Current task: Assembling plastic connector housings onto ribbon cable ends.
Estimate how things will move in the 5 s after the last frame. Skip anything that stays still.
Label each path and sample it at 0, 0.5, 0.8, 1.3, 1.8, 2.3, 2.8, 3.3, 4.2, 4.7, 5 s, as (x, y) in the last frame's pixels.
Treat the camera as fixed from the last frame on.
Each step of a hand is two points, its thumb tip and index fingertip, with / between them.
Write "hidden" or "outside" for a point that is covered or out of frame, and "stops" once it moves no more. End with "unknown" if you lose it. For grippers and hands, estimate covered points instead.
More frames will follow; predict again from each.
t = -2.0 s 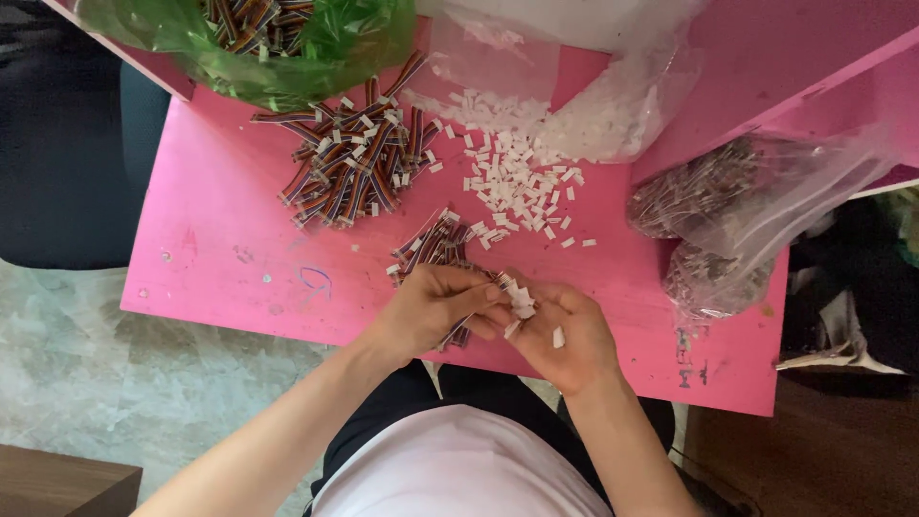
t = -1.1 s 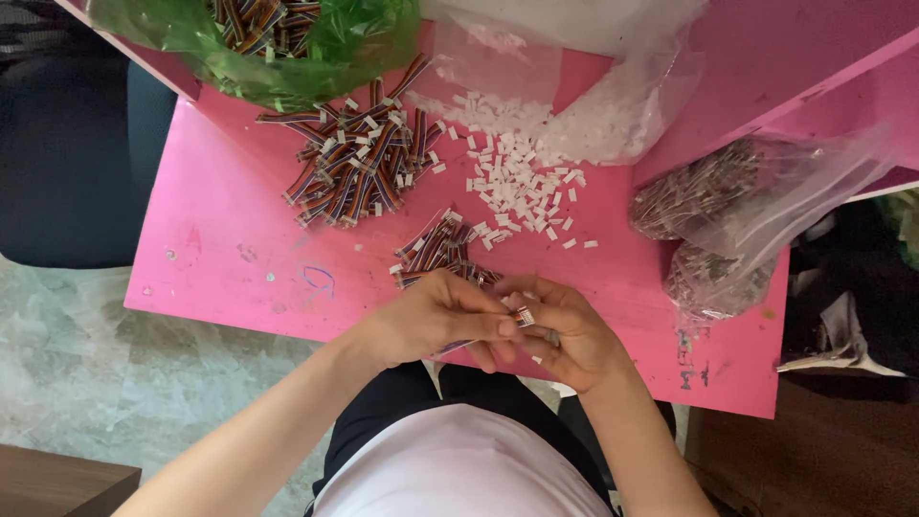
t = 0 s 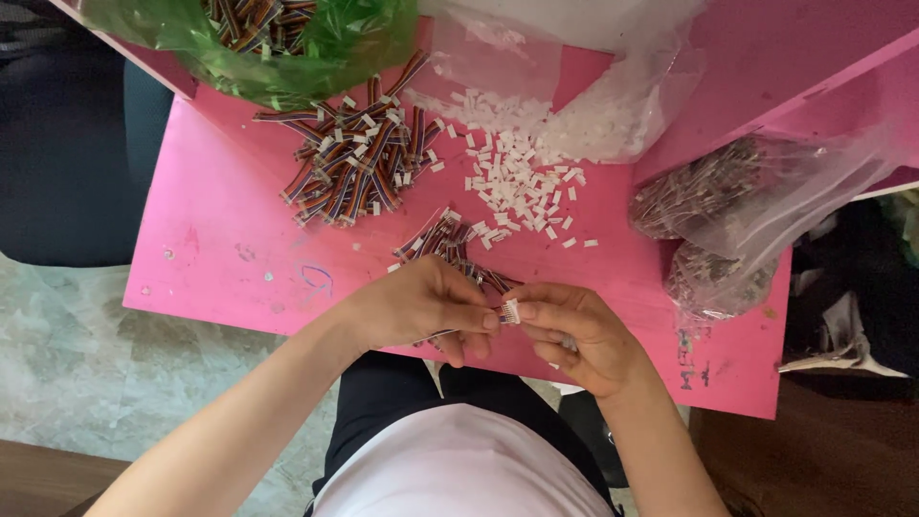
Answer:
multicolored ribbon cable: (459, 325) (463, 311) (467, 296) (461, 296) (467, 290) (403, 147) stops
multicolored ribbon cable: hidden hidden hidden hidden hidden (511, 294) (493, 266) (504, 314) (477, 315) (474, 337) (469, 337)
white plastic connector housing: (511, 312) (508, 307) (508, 293) (505, 293) (505, 290) (471, 218) (435, 143) stops
handful of white connector housings: (566, 345) (556, 306) (550, 305) (545, 303) (543, 303) hidden hidden hidden (555, 318) (546, 330) (555, 334)
left hand: (491, 323)/(487, 340) (492, 316)/(486, 329) (497, 304)/(486, 321) (487, 302)/(483, 303) (487, 299)/(480, 300) (413, 208)/(405, 159) (504, 284)/(518, 291) (518, 293)/(529, 303) (501, 290)/(509, 311) (506, 319)/(514, 336) (505, 316)/(516, 327)
right hand: (529, 311)/(512, 301) (524, 310)/(512, 300) (513, 306)/(508, 293) (511, 298)/(508, 287) (503, 298)/(501, 289) (517, 310)/(526, 297) (511, 311)/(512, 322) (550, 285)/(526, 283) (538, 275)/(503, 273) (541, 293)/(526, 285) (530, 310)/(512, 300)

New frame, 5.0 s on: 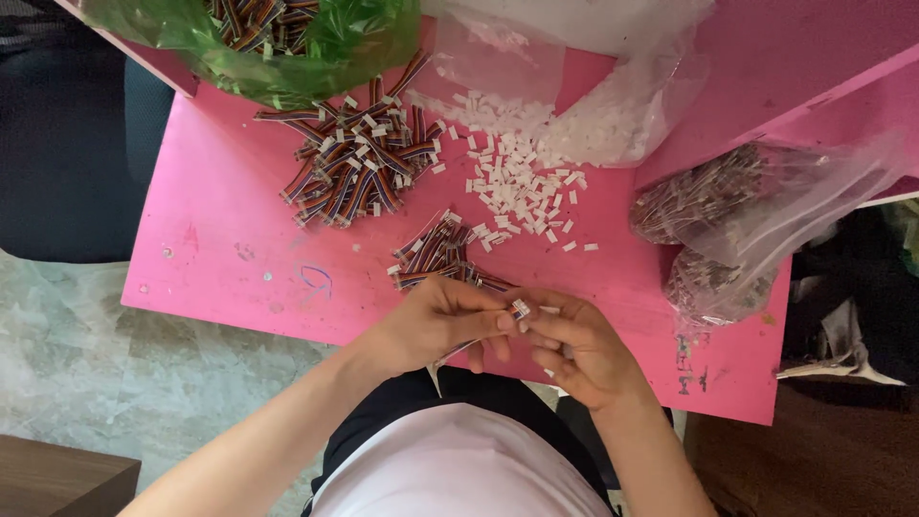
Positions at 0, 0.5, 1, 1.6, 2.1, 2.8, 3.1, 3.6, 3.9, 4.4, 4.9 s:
multicolored ribbon cable: (468, 342) (468, 341) (466, 350) (470, 343) (451, 341) (456, 330) (459, 328) (459, 319) (449, 327) (455, 325) (456, 315)
white plastic connector housing: (520, 309) (517, 308) (514, 325) (524, 352) (514, 326) (516, 318) (519, 318) (510, 316) (505, 319) (505, 327) (499, 321)
handful of white connector housings: (554, 339) (544, 354) (545, 361) (551, 339) (569, 353) (570, 343) (570, 339) (557, 316) (554, 318) (552, 321) (544, 321)
left hand: (505, 321)/(516, 332) (506, 320)/(515, 335) (500, 338)/(508, 350) (506, 364)/(503, 373) (495, 336)/(492, 352) (497, 329)/(490, 348) (499, 324)/(489, 343) (497, 322)/(480, 337) (489, 320)/(476, 338) (489, 332)/(483, 343) (479, 328)/(463, 332)
right hand: (530, 314)/(512, 304) (519, 303)/(507, 307) (532, 319)/(518, 309) (522, 330)/(505, 302) (535, 326)/(522, 313) (535, 320)/(522, 308) (537, 326)/(529, 309) (524, 321)/(513, 308) (517, 325)/(511, 312) (517, 332)/(510, 320) (508, 324)/(504, 314)

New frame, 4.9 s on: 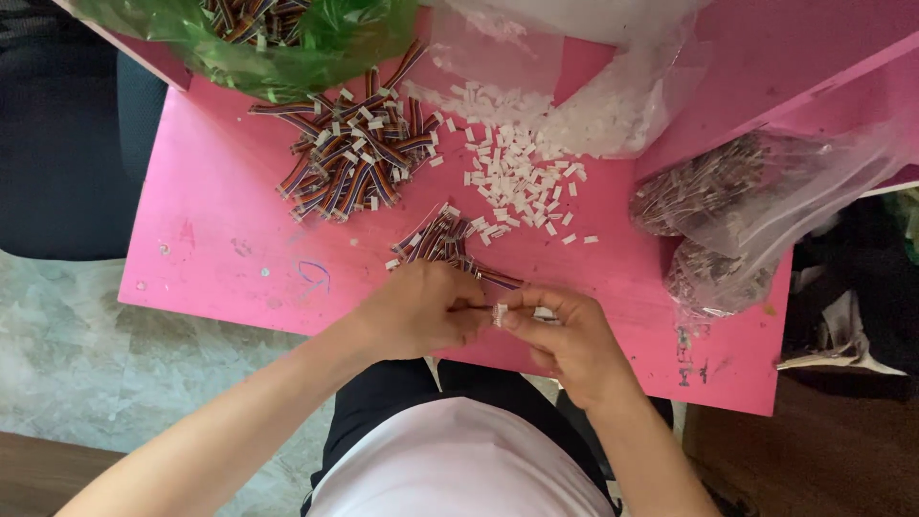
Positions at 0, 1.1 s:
left hand: (480, 322)/(464, 326) (483, 301)/(480, 313)

